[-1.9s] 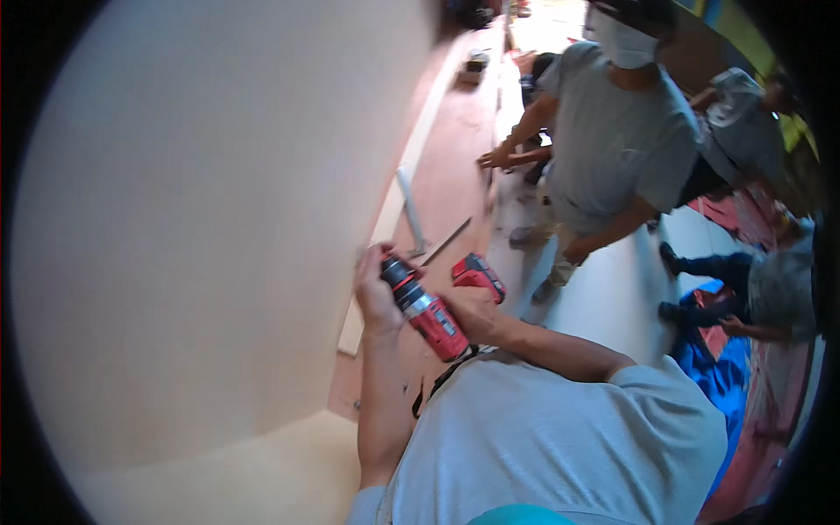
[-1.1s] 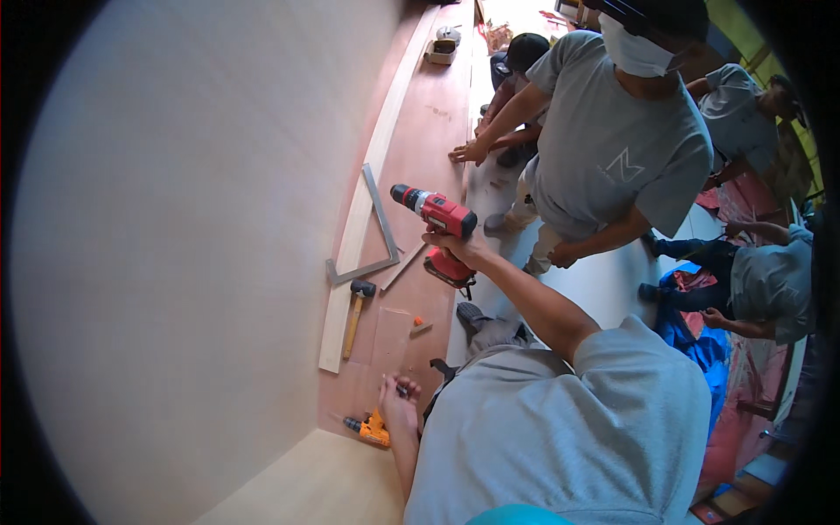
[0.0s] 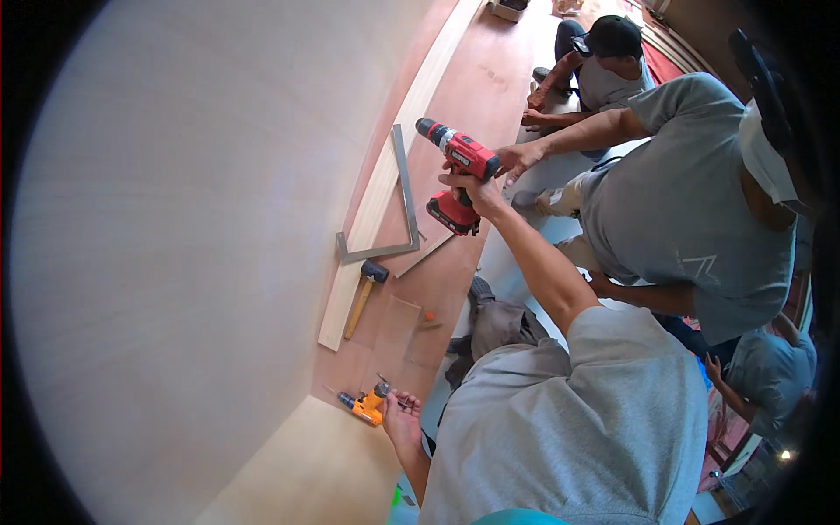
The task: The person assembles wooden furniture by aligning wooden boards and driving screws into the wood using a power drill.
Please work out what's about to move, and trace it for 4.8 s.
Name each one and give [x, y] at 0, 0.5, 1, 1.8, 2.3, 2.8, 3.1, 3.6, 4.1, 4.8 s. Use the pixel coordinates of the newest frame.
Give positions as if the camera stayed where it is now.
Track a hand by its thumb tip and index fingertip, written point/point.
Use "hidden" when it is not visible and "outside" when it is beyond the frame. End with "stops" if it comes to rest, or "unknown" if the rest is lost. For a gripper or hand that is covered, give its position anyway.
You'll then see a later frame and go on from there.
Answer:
red cordless drill: [467, 156] [418, 154] [397, 211] [586, 278] stops
orange cordless drill: [367, 408] [367, 408] [367, 408] [367, 408] [365, 418] [405, 385] [423, 373] [411, 395] [437, 422] [441, 424]
countersink bit with orange collar: hidden hidden hidden hidden hidden [385, 384] [382, 372] [367, 395] stops
thin twist drill bit: [331, 390] [331, 390] [331, 390] [331, 390] [334, 394] [367, 409] [381, 397] [365, 406] [369, 398] [373, 390]
short metal screwdriver bit: [403, 403] [412, 406] [418, 417] hidden hidden [381, 375] stops
left hand: [388, 395]/[395, 392] [399, 397]/[405, 394] [409, 409]/[415, 409] [404, 427]/[406, 425] [407, 428]/[411, 422] [386, 376]/[391, 376] [385, 374]/[384, 379] [357, 388]/[370, 380] [370, 387]/[391, 395] [377, 394]/[395, 393]
right hand: [443, 178]/[450, 171] [440, 167]/[444, 157] [443, 176]/[451, 162] [389, 400]/[379, 389] [385, 404]/[374, 391] [421, 398]/[418, 385] [437, 386]/[437, 373] [425, 405]/[418, 390] [449, 411]/[436, 395] [455, 410]/[441, 400]

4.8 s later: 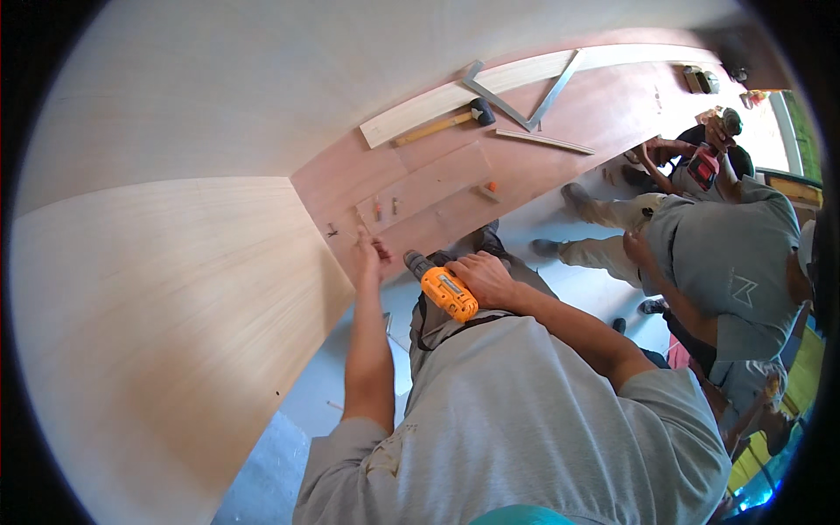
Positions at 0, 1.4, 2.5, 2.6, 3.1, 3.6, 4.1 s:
orange cordless drill: [446, 290] [501, 262] [480, 253] [478, 254] [469, 258] [495, 273] [484, 272]
countersink bit with orange collar: [378, 209] [421, 201] [450, 147] [445, 146] [434, 149] [454, 149] hidden
left hand: [361, 227]/[379, 240] [408, 190]/[423, 188] [449, 139]/[466, 154] [446, 139]/[463, 154] [433, 140]/[453, 155] [438, 137]/[496, 154] [440, 153]/[464, 181]
right hand: [456, 290]/[449, 269] [471, 272]/[473, 250] [472, 261]/[490, 214] [468, 259]/[484, 223] [463, 257]/[478, 233] [490, 245]/[504, 219] [480, 245]/[489, 219]

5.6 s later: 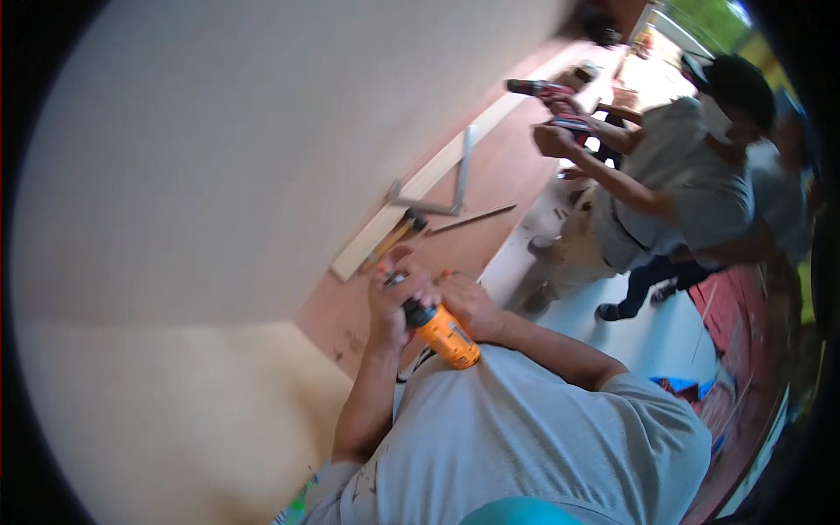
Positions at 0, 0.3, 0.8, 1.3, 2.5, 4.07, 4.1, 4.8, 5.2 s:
orange cordless drill: [445, 336] [441, 339] [443, 335] [443, 326] [402, 394] [425, 260] [421, 260] [402, 254] [401, 253]
countersink bit with orange collar: hidden [380, 271] [388, 266] [393, 263] [406, 346] [382, 277] [380, 279] [371, 279] [370, 279]
left hand: [419, 275]/[415, 248] [423, 284]/[411, 253] [436, 278]/[415, 251] [431, 288]/[411, 275] [406, 376]/[403, 377] [386, 315]/[366, 307] [386, 315]/[366, 305] stops
right hand: [439, 320]/[435, 302] [436, 329]/[428, 304] [431, 329]/[424, 302] [444, 322]/[441, 302] [417, 405]/[422, 386] [419, 281]/[419, 281] [415, 281]/[415, 281] [399, 276]/[403, 275] [399, 277]/[403, 276]

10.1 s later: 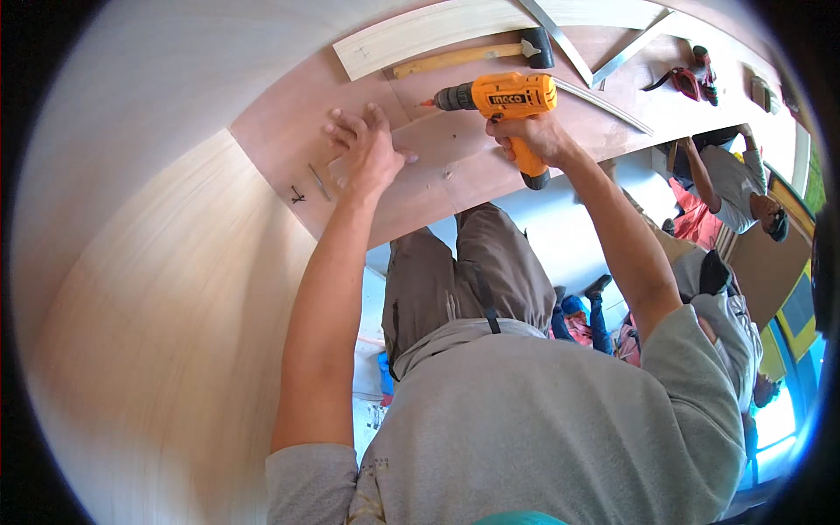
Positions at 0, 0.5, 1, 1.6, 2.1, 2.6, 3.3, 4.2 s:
orange cordless drill: [512, 96] [493, 101] [496, 118] [486, 122] [515, 86] [517, 78] [514, 79] [509, 77]
right hand: [491, 132]/[490, 128] [482, 136]/[486, 125] [486, 143]/[487, 121] [483, 144]/[486, 124] [494, 124]/[495, 116] [498, 114]/[496, 109] [496, 114]/[489, 111] [489, 114]/[487, 114]

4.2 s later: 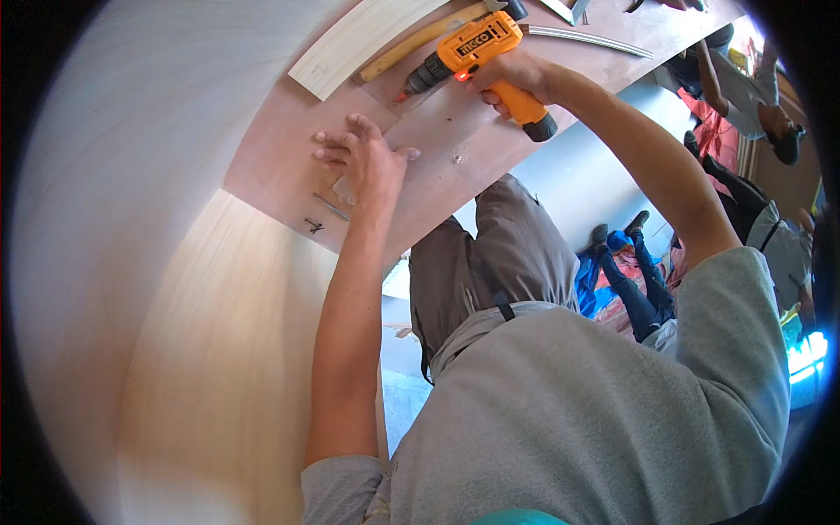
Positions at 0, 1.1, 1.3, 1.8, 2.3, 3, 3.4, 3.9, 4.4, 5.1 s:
orange cordless drill: [478, 43] [476, 44] [476, 44] [478, 42] [465, 42] [604, 62] [581, 32] outside outside outside
long pale wooden plank: [361, 33] [361, 33] [361, 33] [361, 33] [361, 33] outside outside outside stops
countersink bit with orange collar: [400, 97] [399, 98] [399, 99] [401, 97] [395, 101] [493, 62] [446, 46] [334, 48] stops
left hand: [413, 153]/[350, 118] [413, 152]/[355, 116] [415, 152]/[355, 115] [415, 148]/[355, 112] [382, 144]/[323, 121] [346, 92]/[304, 82] [373, 98]/[322, 85] [352, 116]/[309, 107] [349, 125]/[290, 94] unknown
right hand: [470, 90]/[470, 89] [471, 89]/[468, 90] [472, 91]/[468, 88] [474, 89]/[470, 86] [467, 88]/[463, 85] [588, 101]/[569, 93] [558, 78]/[541, 73] [410, 33]/[409, 23] [407, 36]/[407, 26] [404, 32]/[409, 23]

